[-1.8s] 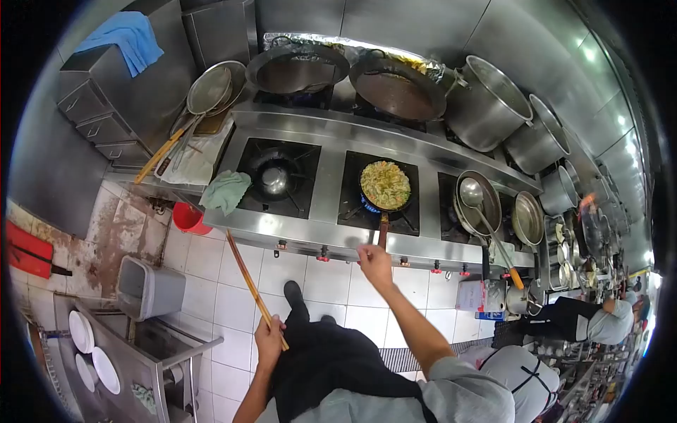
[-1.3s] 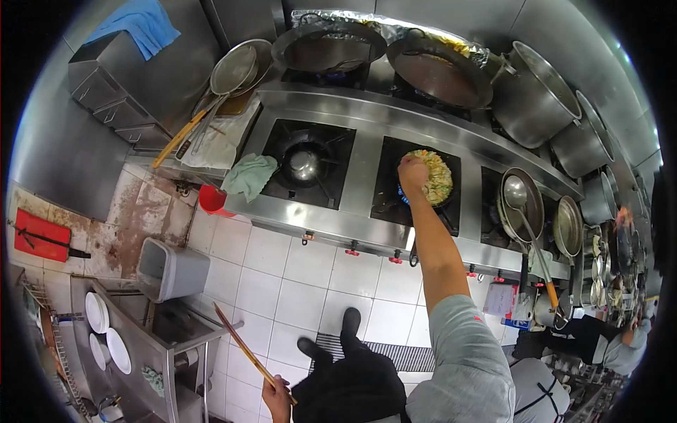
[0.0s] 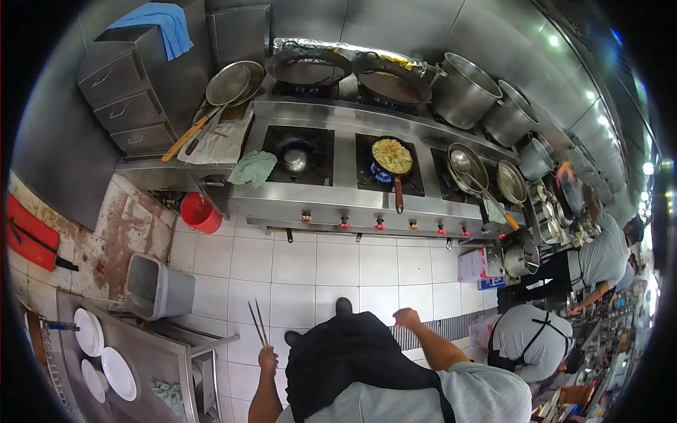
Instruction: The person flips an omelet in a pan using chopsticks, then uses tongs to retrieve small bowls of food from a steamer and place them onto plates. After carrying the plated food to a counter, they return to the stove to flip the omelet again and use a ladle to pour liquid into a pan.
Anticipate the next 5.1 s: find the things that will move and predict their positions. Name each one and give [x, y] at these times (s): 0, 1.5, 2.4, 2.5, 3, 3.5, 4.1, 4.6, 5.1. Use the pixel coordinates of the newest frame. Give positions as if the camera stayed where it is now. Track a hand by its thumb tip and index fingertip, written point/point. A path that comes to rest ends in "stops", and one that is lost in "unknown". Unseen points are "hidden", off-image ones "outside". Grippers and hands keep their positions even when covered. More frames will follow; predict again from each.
long wooden chopstick: [255, 325] [270, 325] [275, 339] [275, 339] [283, 329] [285, 337] [282, 324] stops
long wooden chopstick: [261, 323] [275, 322] [280, 336] [281, 336] [287, 326] [290, 334] [287, 321] stops
left hand: [271, 347]/[272, 350] [286, 347]/[286, 350] [293, 357]/[295, 360] [295, 357]/[296, 360] [302, 348]/[303, 352] [304, 354]/[306, 357] [301, 343]/[302, 347] stops
right hand: [393, 320]/[395, 319] [391, 189]/[390, 196] [395, 188]/[393, 195] [390, 190]/[389, 197] [394, 189]/[393, 196] [403, 192]/[395, 202] [402, 197]/[399, 202] [398, 240]/[391, 248] [396, 276]/[394, 278]

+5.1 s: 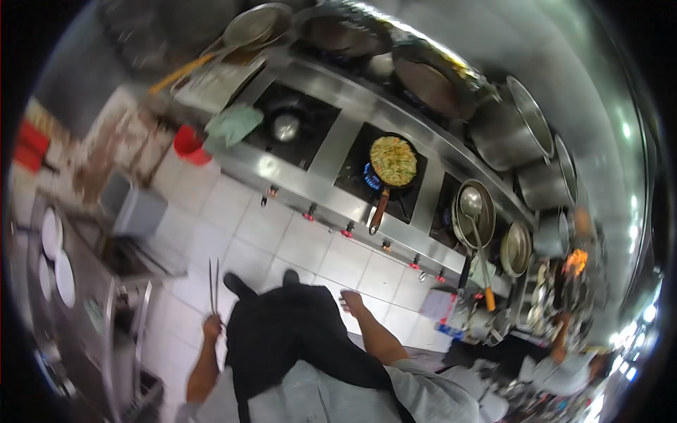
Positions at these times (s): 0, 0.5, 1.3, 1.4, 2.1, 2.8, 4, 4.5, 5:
small black frying pan with wooden handle: [392, 163] [392, 163] [391, 167] [390, 168] [392, 166] [367, 156] [60, 171] [240, 161] [399, 166]
round vegetable omelet: [394, 161] [394, 161] [392, 166] [390, 167] [392, 164] [367, 156] [56, 172] [235, 158] [403, 164]
long wooden chopstick: [210, 288] [201, 281] [183, 302] [189, 303] [198, 292] [187, 318] [183, 357] [179, 302] [237, 174]
long wooden chopstick: [217, 288] [206, 280] [187, 298] [192, 299] [203, 290] [191, 315] [184, 351] [184, 301] [246, 173]
left hand: [219, 314]/[219, 319] [217, 307]/[220, 310] [202, 323]/[207, 328] [207, 325]/[210, 330] [210, 317]/[213, 321] [207, 338]/[210, 343] [206, 361]/[205, 363] [189, 324]/[191, 328] [237, 214]/[239, 215]
right hand: [340, 291]/[339, 292] [362, 292]/[361, 293] [374, 209]/[370, 218] [366, 207]/[362, 216] [378, 212]/[370, 216] [358, 215]/[357, 222] [73, 189]/[80, 194] [248, 233]/[255, 242] [382, 208]/[375, 216]

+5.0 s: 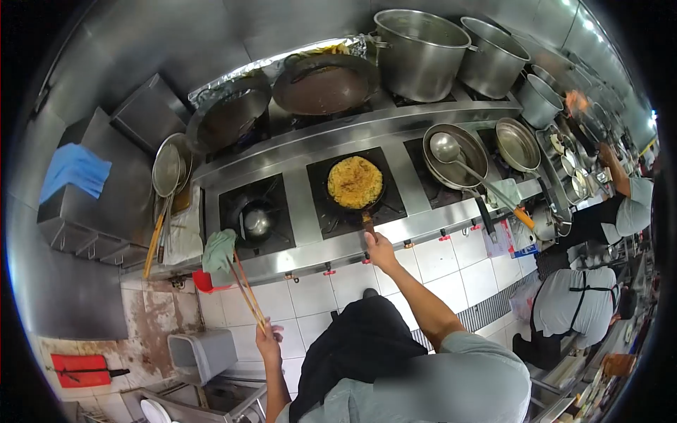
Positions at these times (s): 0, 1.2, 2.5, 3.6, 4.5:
long wooden chopstick: [245, 295] [325, 201] [323, 189] [313, 193] [320, 184]
long wooden chopstick: [251, 290] [386, 218] [379, 169] [367, 175] [373, 164]
left hand: [267, 323]/[271, 320] [321, 241]/[320, 231] [301, 209]/[307, 201] [291, 212]/[299, 204] [297, 209]/[304, 199]
right hand: [367, 232]/[369, 241] [398, 243]/[399, 224] [401, 184]/[401, 186] [390, 190]/[388, 192] [396, 182]/[393, 184]

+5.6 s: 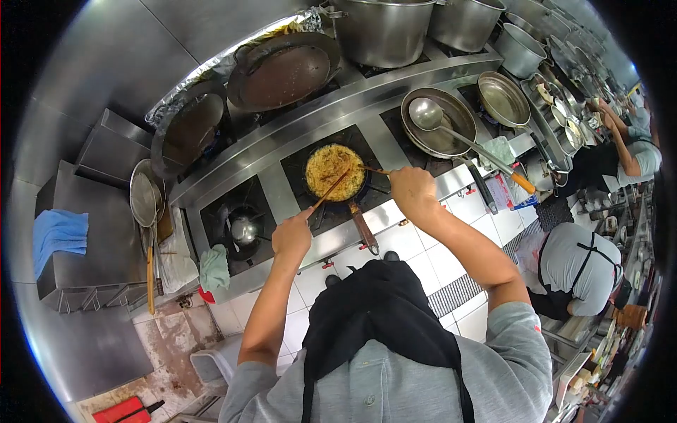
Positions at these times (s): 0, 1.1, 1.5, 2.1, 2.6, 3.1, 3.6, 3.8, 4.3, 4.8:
long wooden chopstick: [328, 192] [321, 206] [314, 209] [304, 206] [296, 200] [295, 194] [298, 185] [302, 178] [310, 176] [321, 177]
long wooden chopstick: [374, 170] [374, 180] [365, 189] [356, 191] [343, 187] [347, 176] [339, 169] [349, 160] [358, 159] [368, 157]
left hand: [305, 224]/[310, 212] [294, 242]/[300, 229] [284, 239]/[292, 228] [272, 239]/[282, 228] [270, 230]/[279, 217] [269, 228]/[278, 211] [274, 219]/[281, 203] [278, 217]/[286, 200] [289, 211]/[294, 198] [298, 211]/[305, 200]
right hand: [399, 184]/[400, 183] [409, 193]/[408, 194] [404, 195]/[403, 197] [393, 196]/[394, 198] [372, 196]/[371, 197] [380, 186]/[378, 185] [372, 183]/[362, 179] [380, 174]/[379, 176] [387, 174]/[383, 175] [402, 175]/[400, 177]

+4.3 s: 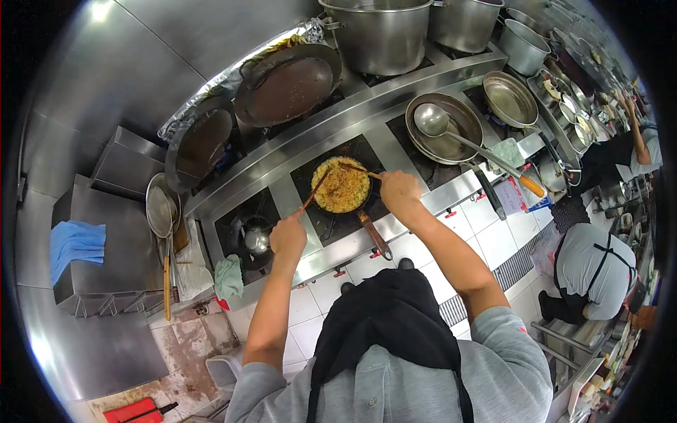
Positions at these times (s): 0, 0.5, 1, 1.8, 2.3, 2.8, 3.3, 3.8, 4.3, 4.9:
long wooden chopstick: [315, 189] [325, 190] [327, 192] [323, 207] [313, 205] [317, 209] [317, 219] [328, 211] [314, 214] [317, 209]
long wooden chopstick: [361, 170] [370, 169] [373, 172] [371, 180] [364, 178] [359, 177] [369, 194] [376, 184] [361, 198] [367, 193]
left hand: [295, 224]/[300, 211] [304, 223]/[311, 212] [310, 223]/[316, 210] [303, 238]/[311, 226] [293, 242]/[300, 228] [294, 241]/[301, 229] [293, 248]/[300, 239] [300, 240]/[308, 229] [288, 244]/[296, 233] [289, 244]/[296, 234]
right hand: [389, 185]/[386, 185] [404, 185]/[402, 187] [403, 186]/[402, 185] [400, 194]/[401, 194] [397, 190]/[398, 191] [388, 188]/[387, 186] [406, 205]/[407, 205] [408, 193]/[409, 194] [396, 204]/[397, 205] [406, 204]/[398, 202]

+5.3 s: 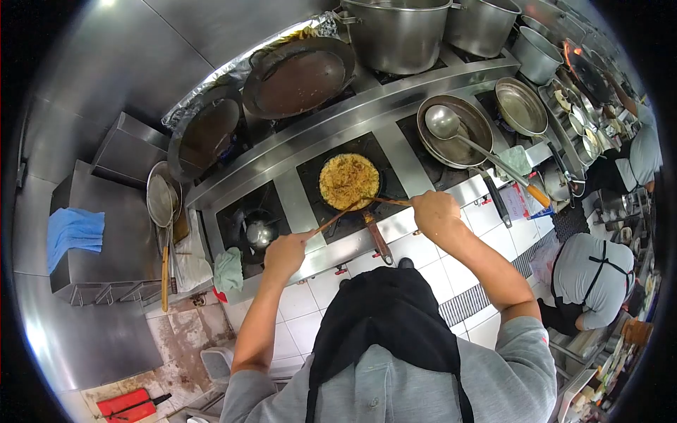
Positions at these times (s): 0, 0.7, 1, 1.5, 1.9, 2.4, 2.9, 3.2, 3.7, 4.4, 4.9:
long wooden chopstick: [335, 218] [316, 216] [317, 216] [319, 218] [306, 202] [308, 196] [310, 192] [324, 187] [339, 191] [337, 197] [331, 204]
long wooden chopstick: [387, 201] [395, 192] [371, 206] [380, 202] [367, 190] [356, 174] [362, 176] [375, 171] [383, 183] [388, 183] [389, 181]
left hand: [301, 243]/[310, 233] [286, 244]/[294, 234] [287, 244]/[295, 234] [283, 245]/[294, 234] [279, 234]/[287, 221] [287, 225]/[293, 214] [289, 224]/[295, 214] [300, 225]/[306, 213] [322, 226]/[326, 214] [319, 233]/[323, 220] [310, 237]/[317, 224]
right hand: [424, 210]/[421, 209] [433, 204]/[430, 202] [414, 214]/[406, 211] [420, 210]/[413, 207] [407, 202]/[398, 198] [392, 191]/[379, 182] [399, 194]/[388, 185] [407, 190]/[398, 183] [413, 215]/[407, 200] [424, 217]/[414, 199] [425, 201]/[419, 195]

